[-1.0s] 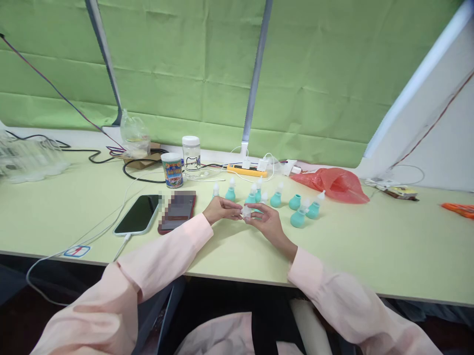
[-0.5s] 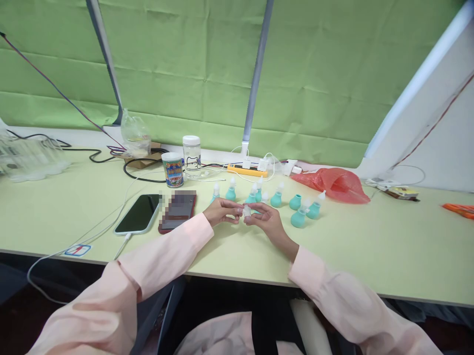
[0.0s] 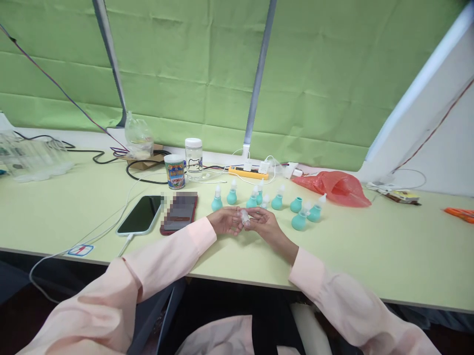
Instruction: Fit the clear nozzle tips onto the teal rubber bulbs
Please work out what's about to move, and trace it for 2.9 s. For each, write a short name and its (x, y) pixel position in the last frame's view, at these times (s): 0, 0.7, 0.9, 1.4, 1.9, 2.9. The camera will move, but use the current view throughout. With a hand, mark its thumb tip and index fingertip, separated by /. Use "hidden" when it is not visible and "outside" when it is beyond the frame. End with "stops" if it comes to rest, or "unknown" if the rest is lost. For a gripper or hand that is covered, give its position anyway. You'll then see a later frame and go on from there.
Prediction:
clear nozzle tip: (245, 218) (246, 213) (244, 218) (241, 219) (246, 217) (301, 195)
left hand: (243, 215)/(248, 215) (244, 205)/(236, 226) (224, 221)/(219, 220) (207, 218)/(211, 216) (231, 218)/(236, 218) (235, 225)/(239, 222)
right hand: (247, 225)/(246, 213) (251, 219)/(248, 209) (250, 222)/(246, 214) (248, 222)/(244, 218) (248, 222)/(247, 213) (302, 193)/(300, 194)

